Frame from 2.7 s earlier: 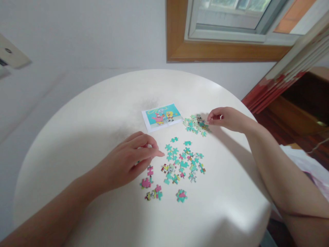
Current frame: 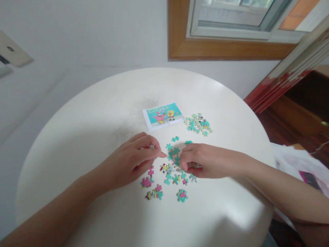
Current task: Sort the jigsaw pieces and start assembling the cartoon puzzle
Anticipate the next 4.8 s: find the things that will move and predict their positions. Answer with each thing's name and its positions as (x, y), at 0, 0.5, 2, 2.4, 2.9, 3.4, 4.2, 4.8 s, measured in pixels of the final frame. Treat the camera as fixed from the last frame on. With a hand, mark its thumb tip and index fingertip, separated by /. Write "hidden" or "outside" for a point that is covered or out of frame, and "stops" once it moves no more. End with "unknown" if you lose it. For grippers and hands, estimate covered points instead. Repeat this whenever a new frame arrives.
green and black jigsaw piece: hidden hidden (138, 159) (140, 160) (145, 159) stops
teal jigsaw piece: (168, 179) (168, 179) (168, 179) (168, 179) (168, 179) (168, 179) (168, 185) (198, 123)
teal jigsaw piece: (181, 168) (199, 123) hidden hidden hidden hidden hidden hidden
left hand: (152, 154)/(165, 158) (152, 155)/(165, 159) (128, 160)/(132, 157) (131, 160)/(134, 160) (142, 161)/(143, 161) (149, 166)/(150, 167) (148, 165)/(151, 167) (149, 163)/(153, 162)
right hand: (191, 169)/(189, 177) (204, 123)/(200, 123) (196, 128)/(190, 129) (196, 128)/(190, 129) (195, 134)/(188, 136) (171, 185)/(164, 178) (172, 184)/(173, 188) (199, 123)/(198, 124)

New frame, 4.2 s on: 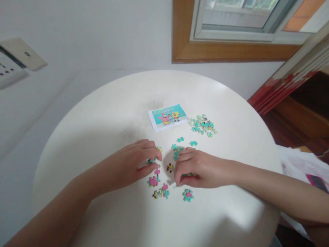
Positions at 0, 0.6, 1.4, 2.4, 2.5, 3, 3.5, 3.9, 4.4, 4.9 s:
teal jigsaw piece: (174, 184) (202, 124) hidden hidden hidden hidden hidden hidden hidden hidden
right hand: (178, 183)/(179, 186) (203, 124)/(203, 125) (209, 152)/(205, 156) (206, 146)/(201, 151) (204, 145)/(198, 147) (199, 145)/(194, 147) (199, 144)/(196, 146) (202, 144)/(195, 144) (201, 145)/(197, 145) (202, 146)/(200, 148)

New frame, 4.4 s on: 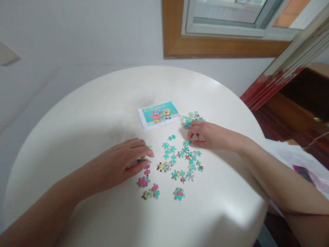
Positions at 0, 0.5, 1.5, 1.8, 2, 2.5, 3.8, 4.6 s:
left hand: (147, 161)/(151, 161) (145, 162)/(151, 161) (146, 162)/(152, 160) (145, 162)/(151, 160) (145, 162)/(152, 160) (146, 162)/(152, 160) (146, 161)/(151, 161) (162, 170)/(167, 165)
right hand: (193, 143)/(189, 143) (194, 144)/(192, 146) (185, 131)/(179, 130) (177, 138)/(172, 136) (178, 138)/(174, 137) (177, 141)/(172, 141) (199, 157)/(194, 159) (190, 153)/(186, 157)

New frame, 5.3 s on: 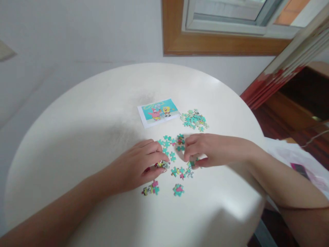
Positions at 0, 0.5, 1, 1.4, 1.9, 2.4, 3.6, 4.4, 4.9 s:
loose mixed-colour jigsaw pieces: (177, 156) (175, 162) stops
left hand: (162, 167)/(168, 163) (162, 165)/(168, 162) (163, 164)/(168, 160) (166, 175)/(171, 170) (169, 178)/(176, 172) (168, 167)/(176, 165) (157, 157)/(165, 154) (158, 159)/(165, 155) (158, 159)/(166, 156)
right hand: (194, 166)/(191, 167) (198, 140)/(194, 144) (195, 145)/(194, 149) (183, 191)/(177, 186) (180, 194)/(180, 192) (181, 198)/(177, 188) (183, 191)/(177, 181) (177, 192)/(177, 189) (208, 119)/(205, 119)

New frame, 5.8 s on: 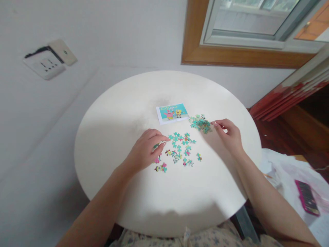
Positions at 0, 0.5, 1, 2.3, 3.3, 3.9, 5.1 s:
yellow, pink and teal jigsaw cluster: (161, 168) (161, 168) (164, 167) (168, 165) (168, 166) hidden hidden
left hand: (162, 143)/(168, 142) (161, 159)/(164, 157) (163, 167)/(165, 166) (163, 148)/(168, 147) (168, 174)/(170, 138) (179, 169)/(176, 134) (192, 156)/(191, 137)
right hand: (214, 123)/(212, 125) (210, 126)/(208, 130) (210, 126)/(208, 129) (202, 151)/(198, 150) (198, 165)/(191, 134) (181, 168)/(183, 135) (206, 130)/(209, 117)

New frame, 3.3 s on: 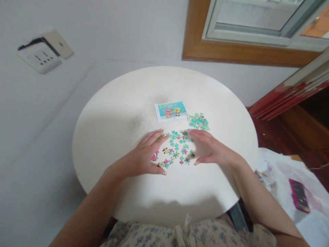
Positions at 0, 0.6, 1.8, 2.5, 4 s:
loose mixed-colour jigsaw pieces: (176, 148) (175, 149) (181, 147) (164, 143) (142, 137)
left hand: (165, 172)/(168, 137) (175, 167)/(174, 133) (189, 155)/(189, 136) (192, 150)/(192, 137) (164, 152)/(172, 144)
right hand: (195, 164)/(189, 134) (178, 166)/(180, 135) (204, 130)/(207, 117) (203, 130)/(205, 119) (216, 121)/(215, 115)

